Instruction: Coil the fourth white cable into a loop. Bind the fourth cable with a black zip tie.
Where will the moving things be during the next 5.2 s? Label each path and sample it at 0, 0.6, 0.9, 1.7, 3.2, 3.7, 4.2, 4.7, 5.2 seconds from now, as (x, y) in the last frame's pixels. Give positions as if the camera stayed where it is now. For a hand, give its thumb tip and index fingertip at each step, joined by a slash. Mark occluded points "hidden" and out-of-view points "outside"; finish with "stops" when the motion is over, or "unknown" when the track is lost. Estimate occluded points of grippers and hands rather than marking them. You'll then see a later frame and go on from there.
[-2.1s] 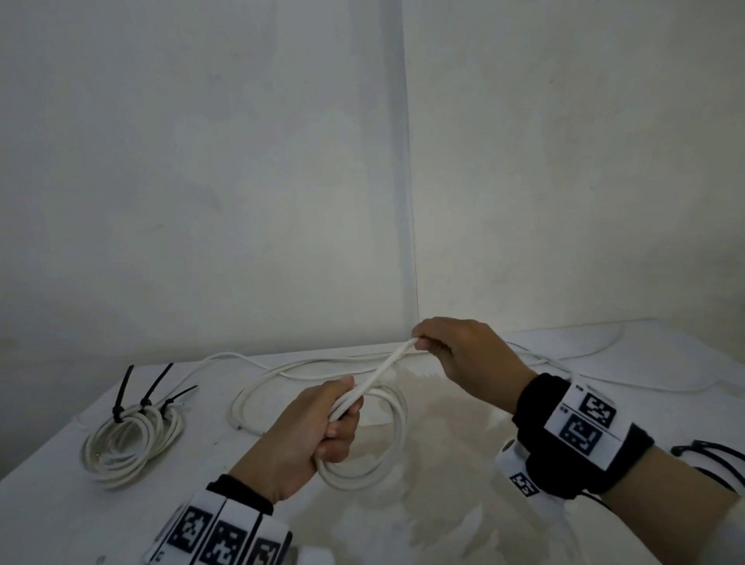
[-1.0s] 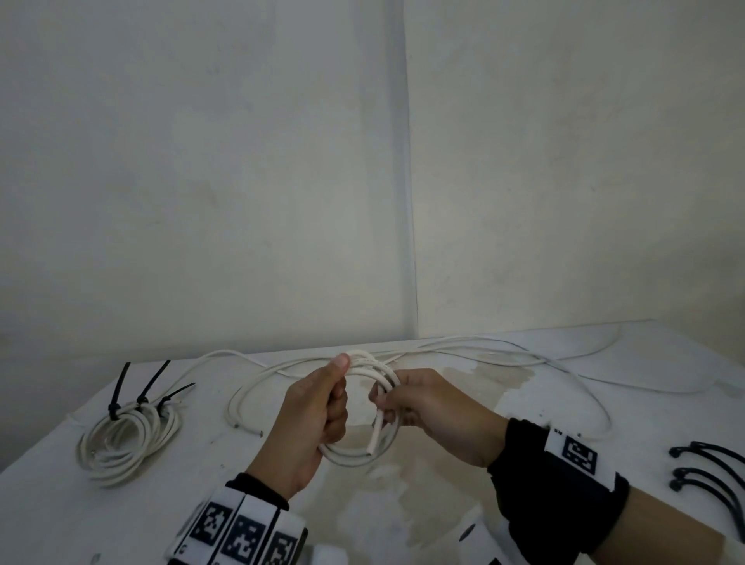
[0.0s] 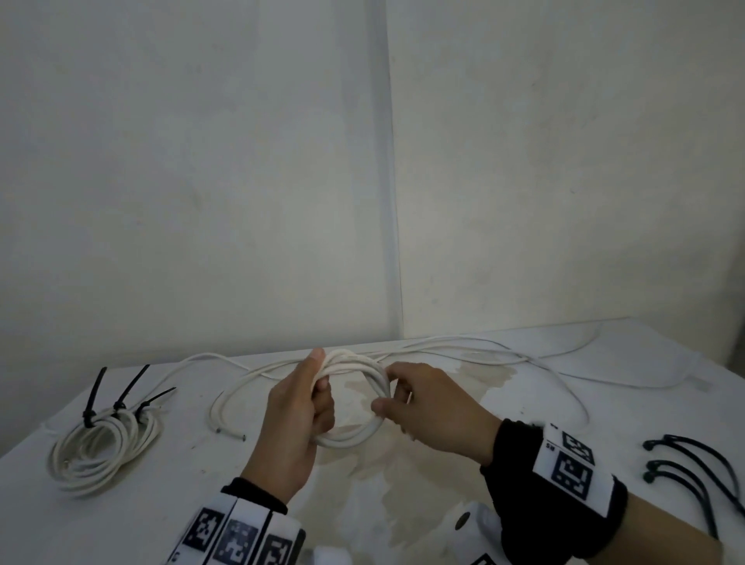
white cable: (349, 398) (375, 399) (373, 422) (408, 427) (550, 428) (522, 418) (462, 413) (394, 414) (377, 424)
black zip tie: (689, 474) (689, 474) (689, 474) (689, 474) (712, 499) (713, 509) (563, 443) (438, 432) (391, 426)
left hand: (320, 349)/(317, 386) (321, 371)/(338, 410) (369, 361)/(364, 396) (392, 366)/(395, 404) (534, 385)/(528, 410) (509, 376)/(504, 400) (454, 370)/(442, 394) (360, 375)/(380, 389) (354, 385)/(375, 380)
right hand: (368, 399)/(381, 397) (383, 363)/(382, 373) (367, 378)/(374, 388) (409, 368)/(391, 373) (679, 465)/(681, 464) (663, 452)/(684, 462) (523, 394)/(519, 396) (421, 405)/(424, 403) (384, 398)/(404, 401)

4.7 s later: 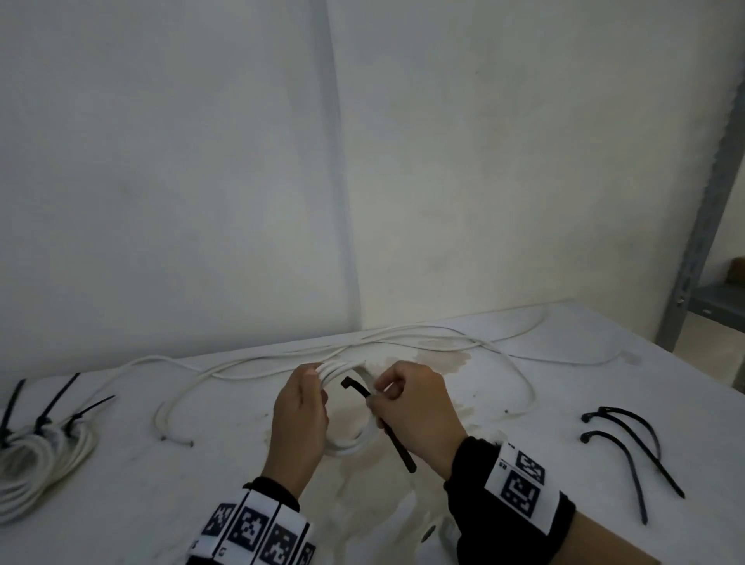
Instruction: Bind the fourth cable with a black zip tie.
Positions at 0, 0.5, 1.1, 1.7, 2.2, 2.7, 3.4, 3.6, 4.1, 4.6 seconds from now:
white cable: (346, 408) (328, 420) (333, 416) (348, 428) (352, 427) (350, 431) (346, 432) (339, 424) (337, 416) (364, 441)
black zip tie: (385, 424) (334, 422) (297, 376) (328, 373) (328, 381) (329, 381) (319, 373) (318, 375) (322, 362) (353, 394)
left hand: (310, 371)/(331, 383) (304, 381)/(326, 375) (298, 377)/(312, 380) (318, 370)/(329, 390) (314, 350)/(339, 382) (317, 350)/(334, 384) (328, 361)/(338, 392) (318, 358)/(326, 388) (323, 349)/(342, 361) (363, 372)/(371, 388)
right hand: (373, 397)/(375, 395) (335, 393)/(354, 394) (332, 408)/(310, 392) (341, 381)/(344, 399) (339, 389)/(340, 406) (339, 384)/(343, 405) (333, 371)/(331, 393) (328, 384)/(327, 398) (331, 381)/(328, 384) (355, 351)/(356, 379)

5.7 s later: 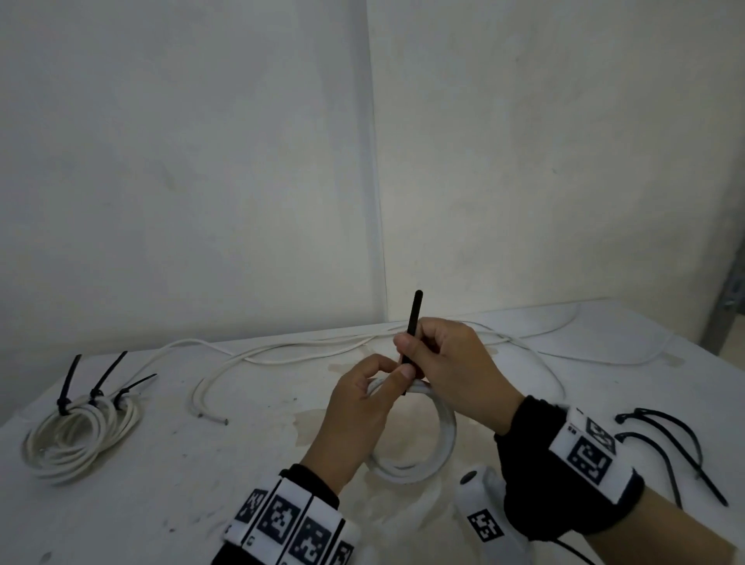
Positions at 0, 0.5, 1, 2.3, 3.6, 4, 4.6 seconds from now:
white cable: (411, 432) (399, 435) (378, 433) (298, 403) (171, 417) (61, 438) (42, 468)
black zip tie: (412, 330) (403, 332) (375, 345) (319, 329) (202, 347) (92, 383) (69, 404)
left hand: (408, 362)/(410, 383) (401, 366)/(402, 391) (369, 356)/(375, 379) (270, 366)/(279, 386) (149, 396)/(160, 400) (28, 428)/(44, 430) (12, 461)/(24, 450)
right hand: (391, 334)/(407, 359) (388, 344)/(399, 360) (375, 357)/(360, 386) (324, 365)/(300, 369) (192, 376)/(188, 359) (223, 378)/(234, 369) (233, 386)/(245, 379)

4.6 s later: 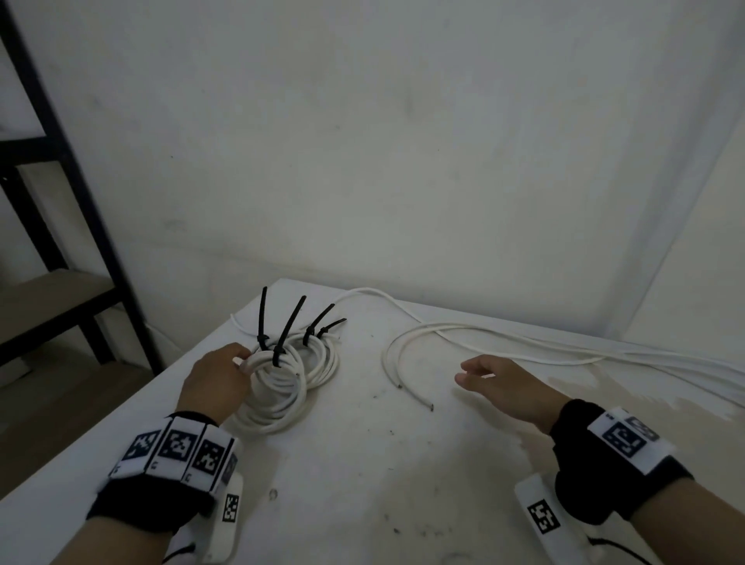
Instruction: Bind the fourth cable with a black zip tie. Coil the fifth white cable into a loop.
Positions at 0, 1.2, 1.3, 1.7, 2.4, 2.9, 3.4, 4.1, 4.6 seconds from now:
white cable: (268, 391) (252, 405) stops
white cable: (605, 356) (605, 356) (526, 341) (523, 351) (541, 344) (591, 344) (606, 387) (561, 407) (554, 397)
left hand: (242, 372)/(249, 363) (389, 341)/(380, 335) (392, 338)/(384, 335) (383, 347)/(377, 343) (418, 305)/(430, 316) (442, 208)/(450, 219) (480, 253)/(528, 253) (548, 316)/(548, 291) (581, 397)/(623, 446)
right hand: (455, 373)/(458, 365) (510, 348)/(520, 336) (515, 342)/(523, 329) (539, 341)/(529, 337) (597, 328)/(584, 329) (630, 330)/(622, 377) (708, 431)/(643, 399) (696, 425)/(621, 422) (681, 378)/(630, 387)

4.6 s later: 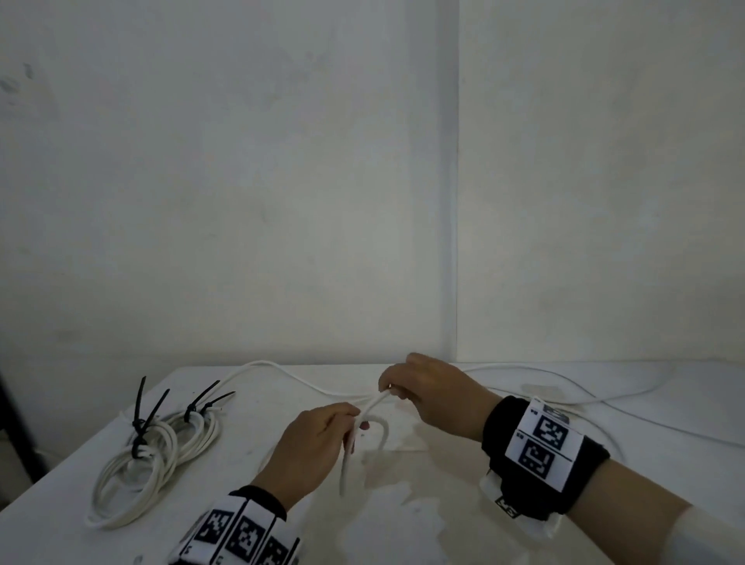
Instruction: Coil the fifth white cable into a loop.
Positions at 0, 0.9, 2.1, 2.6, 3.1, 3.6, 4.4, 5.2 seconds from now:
white cable: (372, 414) (384, 439) (405, 430) (409, 430) (412, 428) (393, 421) (420, 424) (422, 434)
left hand: (347, 404)/(369, 430) (372, 392)/(387, 415) (380, 388)/(392, 403) (388, 424)/(382, 412) (390, 392)/(388, 375) (372, 377)/(387, 392) (379, 399)/(407, 409) (396, 399)/(397, 423)
right hand: (402, 377)/(383, 390) (381, 399)/(391, 413) (418, 381)/(419, 410) (426, 376)/(426, 402) (431, 374)/(431, 398) (427, 368)/(433, 385) (424, 379)/(428, 403) (425, 385)/(433, 413)

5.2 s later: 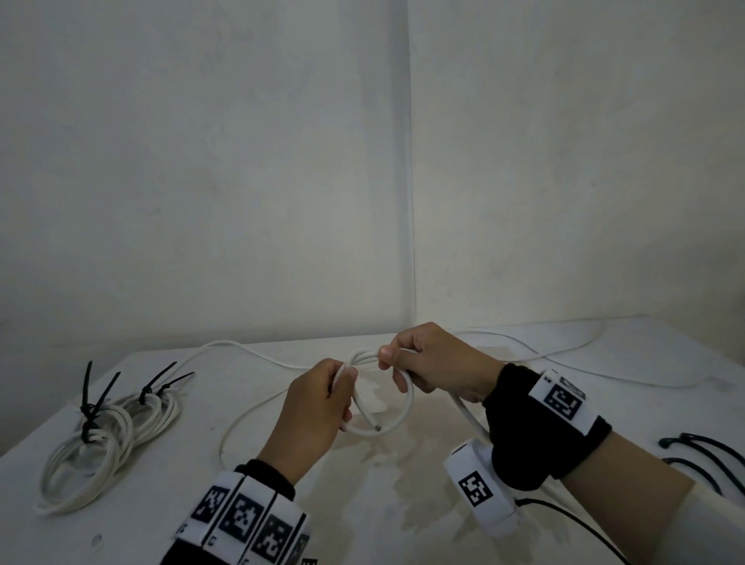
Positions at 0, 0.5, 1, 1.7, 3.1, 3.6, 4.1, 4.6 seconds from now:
white cable: (376, 393) (375, 385) (366, 378) (293, 350) (323, 395) (349, 381) (343, 367) (358, 392)
left hand: (350, 361)/(352, 383) (353, 361)/(356, 376) (346, 349)/(342, 385) (247, 335)/(258, 364) (301, 352)/(302, 384) (304, 343)/(326, 380) (307, 338)/(323, 357) (330, 352)/(340, 381)
right hand: (376, 346)/(384, 371) (382, 345)/(387, 362) (377, 335)/(382, 357) (407, 390)/(390, 368) (335, 335)/(330, 349) (345, 329)/(351, 348) (361, 324)/(352, 344) (381, 306)/(380, 324)

